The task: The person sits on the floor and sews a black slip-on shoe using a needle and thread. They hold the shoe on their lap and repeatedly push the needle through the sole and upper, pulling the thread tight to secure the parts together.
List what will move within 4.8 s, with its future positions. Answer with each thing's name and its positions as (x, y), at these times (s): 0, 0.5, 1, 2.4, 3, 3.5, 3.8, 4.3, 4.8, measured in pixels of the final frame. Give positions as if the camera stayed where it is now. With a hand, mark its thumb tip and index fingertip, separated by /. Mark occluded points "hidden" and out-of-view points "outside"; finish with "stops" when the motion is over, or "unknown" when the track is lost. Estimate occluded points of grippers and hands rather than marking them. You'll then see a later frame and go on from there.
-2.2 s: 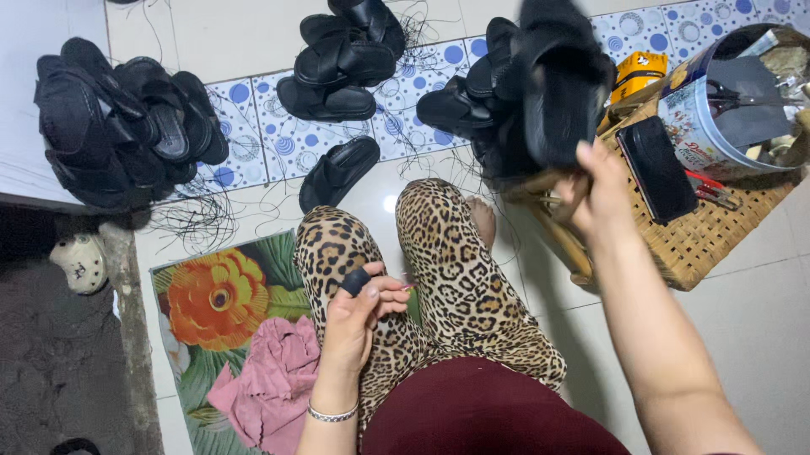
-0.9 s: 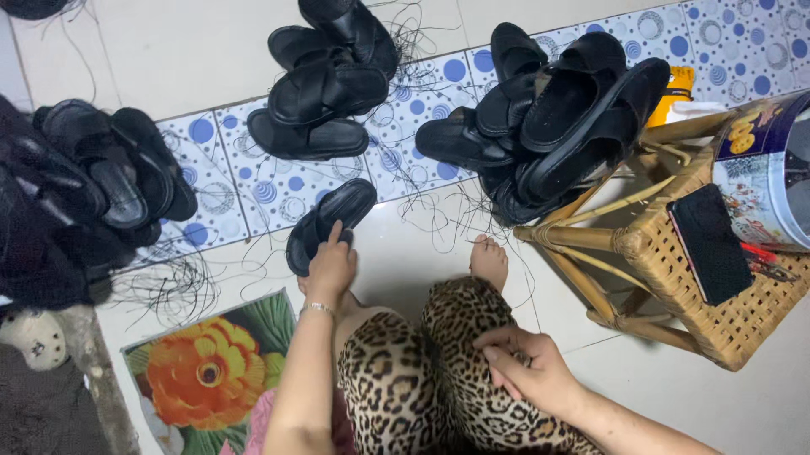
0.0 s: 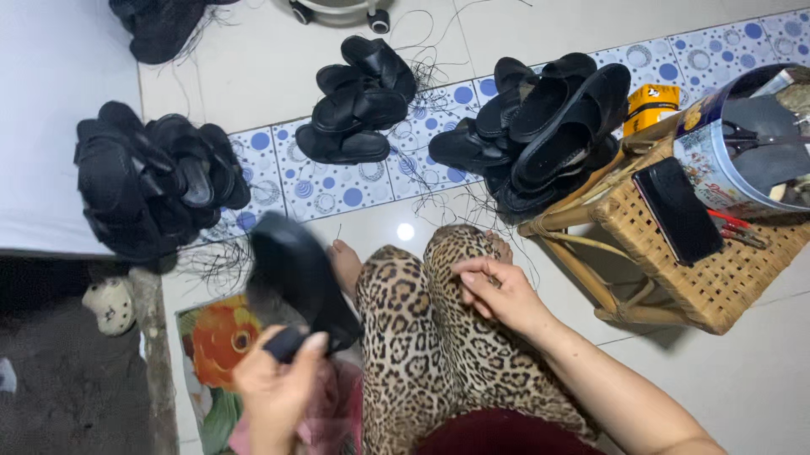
black cross-strap sandal: (299, 283) (460, 306) (440, 277) (438, 261) (440, 261) (440, 258) (437, 262) stops
stitching awl: (491, 279) (497, 270) (487, 259) (475, 274) (470, 271) (462, 268) (452, 267) stops
black sewing thread: hidden hidden (402, 265) (355, 299) (355, 299) hidden hidden hidden hidden
left hand: (317, 336)/(310, 332) (446, 312)/(412, 252) (377, 301)/(366, 321) (456, 297)/(433, 235) (458, 294)/(435, 236) (461, 293)/(435, 234) (458, 290)/(430, 239) (447, 299)/(447, 290) (427, 285)/(435, 276)
right hand: (464, 276)/(452, 272) (463, 278)/(459, 228) (453, 258)/(460, 223) (487, 281)/(465, 270) (496, 273)/(465, 267) (476, 272)/(468, 275) (456, 274)/(460, 268) (465, 279)/(471, 268) (466, 283)/(458, 264)

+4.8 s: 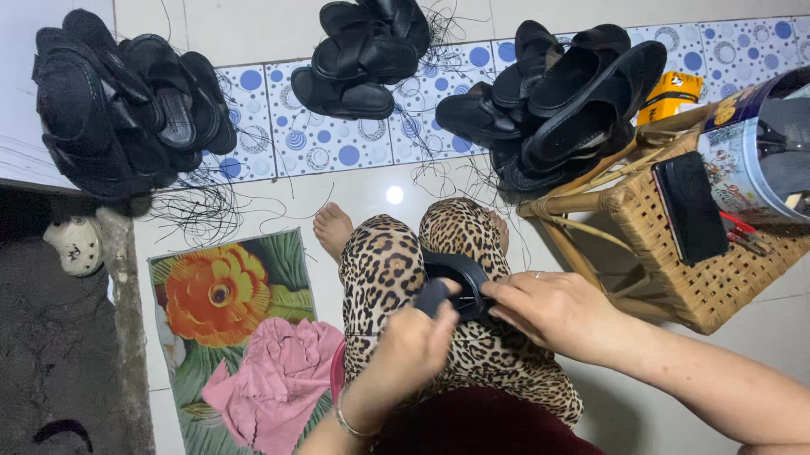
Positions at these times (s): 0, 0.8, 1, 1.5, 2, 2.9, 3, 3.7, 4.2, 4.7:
stitching awl: (482, 297) (482, 294) (483, 297) (563, 290) (507, 299) (697, 201) (687, 208) (594, 238) (513, 264) (492, 296)
black sewing thread: hidden (458, 306) (454, 300) (509, 291) (493, 289) (449, 313) (447, 316) (394, 303) (418, 307) (401, 304)
left hand: (449, 311)/(458, 298) (457, 325)/(459, 314) (456, 305)/(450, 286) (439, 287)/(439, 268) (445, 290)/(448, 270) (414, 337)/(415, 345) (421, 358)/(409, 374) (292, 272)/(327, 278) (364, 296)/(361, 300) (355, 286)/(340, 274)
right hand: (494, 312)/(486, 289) (489, 306)/(479, 283) (490, 307)/(481, 287) (571, 301)/(544, 276) (511, 290)/(510, 305) (667, 187)/(664, 182) (651, 189)/(655, 174) (497, 254)/(494, 296) (503, 288)/(491, 241) (532, 306)/(485, 293)

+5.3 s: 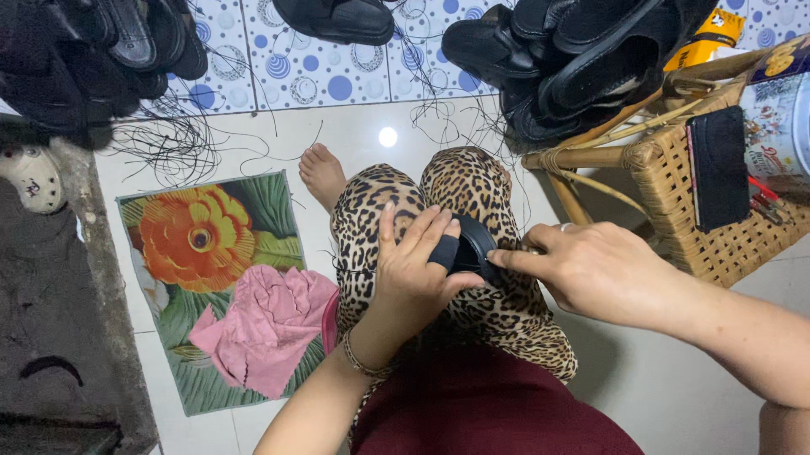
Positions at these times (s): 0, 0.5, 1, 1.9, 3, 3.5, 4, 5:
black cross-strap sandal: (468, 249) (463, 249) (461, 251) (466, 254) (457, 251) (457, 251) (456, 264) (472, 244)
stitching awl: (502, 260) (489, 262) (492, 264) hidden (522, 265) (532, 266) (546, 266) (537, 286)
black sewing thread: (356, 269) (407, 270) (454, 270) (430, 285) (406, 261) (392, 276) (442, 277) (419, 285)
left hand: (491, 283)/(456, 234) (474, 282)/(451, 241) (464, 274)/(451, 273) (451, 258)/(457, 253) (351, 287)/(388, 275) (289, 235)/(325, 257) (412, 277)/(406, 263) (387, 289)/(370, 300)
right hand: (557, 278)/(498, 256) (493, 262)/(484, 248) (501, 273)/(490, 253) (528, 280)/(532, 296) (503, 275)/(485, 243) (507, 218)/(499, 245) (488, 272)/(482, 264) (495, 287)/(505, 228)

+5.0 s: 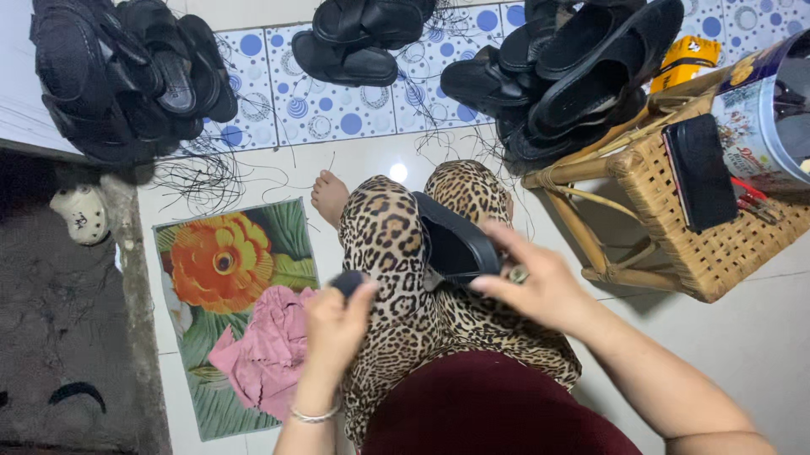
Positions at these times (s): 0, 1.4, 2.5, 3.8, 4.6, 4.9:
stitching awl: (516, 274) (482, 268) (589, 271) (563, 258) (534, 273) (525, 263)
black sewing thread: (411, 283) (363, 281) (534, 273) (470, 293) (432, 274) (418, 280)
left hand: (383, 287)/(368, 300) (484, 287)/(455, 222) (444, 266)/(446, 255) (415, 288)/(445, 281) (346, 246)/(367, 238) (434, 297)/(432, 269)
right hand: (479, 279)/(483, 224) (493, 275)/(489, 267) (595, 292)/(562, 255) (538, 256)/(527, 218) (506, 238)/(508, 254) (490, 273)/(485, 261)

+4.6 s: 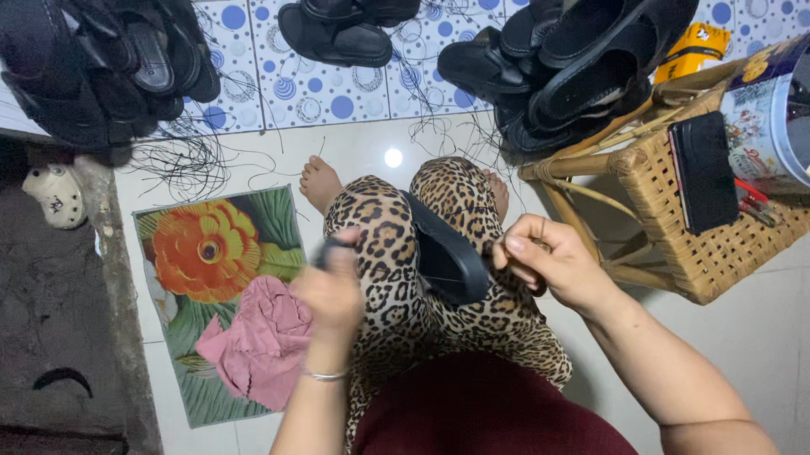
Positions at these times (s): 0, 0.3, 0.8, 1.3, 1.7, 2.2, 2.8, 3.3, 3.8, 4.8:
stitching awl: (535, 281) (527, 275) (506, 276) (506, 276) (496, 273) (496, 277) (491, 278) (493, 280) (494, 281) (549, 280)
black sewing thread: (428, 278) (413, 283) (391, 289) (357, 289) (357, 289) (357, 289) (461, 284) (446, 307) (459, 284) (507, 282)
left hand: (337, 245)/(359, 236) (429, 303)/(428, 271) (324, 259)/(306, 250) (488, 302)/(450, 234) (487, 303)/(450, 230) (478, 306)/(455, 274) (461, 291)/(463, 275) (450, 375)/(452, 366) (454, 288)/(450, 270) (467, 273)/(462, 238)
right hand: (508, 242)/(509, 258) (490, 284)/(485, 270) (528, 294)/(492, 268) (552, 289)/(496, 270) (524, 286)/(495, 273) (500, 284)/(497, 270) (500, 289)/(499, 275) (500, 291)/(498, 274) (499, 289)/(498, 275) (526, 276)/(520, 286)

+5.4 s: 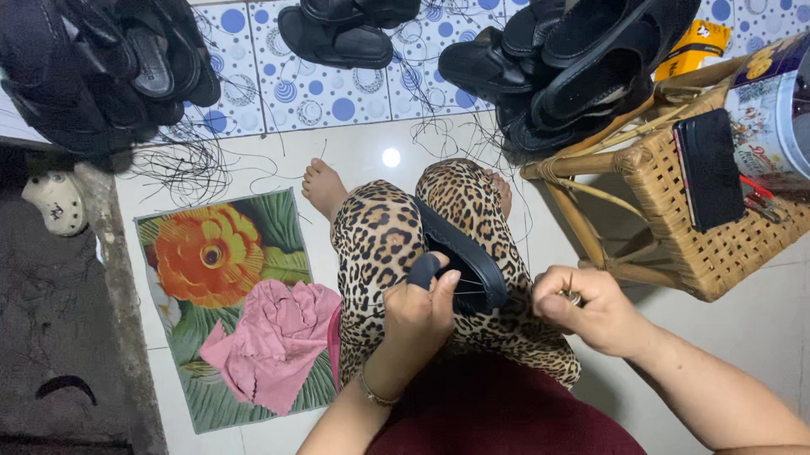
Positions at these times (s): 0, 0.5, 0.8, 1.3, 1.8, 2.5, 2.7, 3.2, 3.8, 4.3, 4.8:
black cross-strap sandal: (461, 257) (459, 258) (459, 258) (459, 258) (459, 258) (451, 258) (449, 252) (446, 226) (446, 241) stops
stitching awl: (571, 297) (514, 313) (724, 165) (552, 284) (528, 261) (498, 232) (490, 224) (535, 232) (523, 269) (510, 307) (515, 299)
black sewing thread: (471, 288) (464, 309) (464, 295) (349, 295) (394, 289) (374, 301) (375, 309) (350, 316) (392, 316) (406, 307) (364, 319)
left hand: (449, 272)/(445, 258) (472, 323)/(474, 296) (435, 321)/(424, 335) (260, 290)/(302, 261) (305, 253)/(338, 266) (238, 309)/(244, 308) (285, 318)/(249, 304) (467, 329)/(448, 297) (461, 325)/(445, 339) (354, 288)/(329, 273) (490, 319)/(458, 257)
right hand: (538, 302)/(533, 309) (481, 315)/(465, 300) (689, 146)/(688, 149) (515, 297)/(526, 301) (501, 234)/(508, 264) (438, 258)/(438, 227) (472, 245)/(458, 214) (508, 238)/(499, 206) (464, 270)/(463, 229) (527, 318)/(499, 294) (540, 311)/(500, 296)

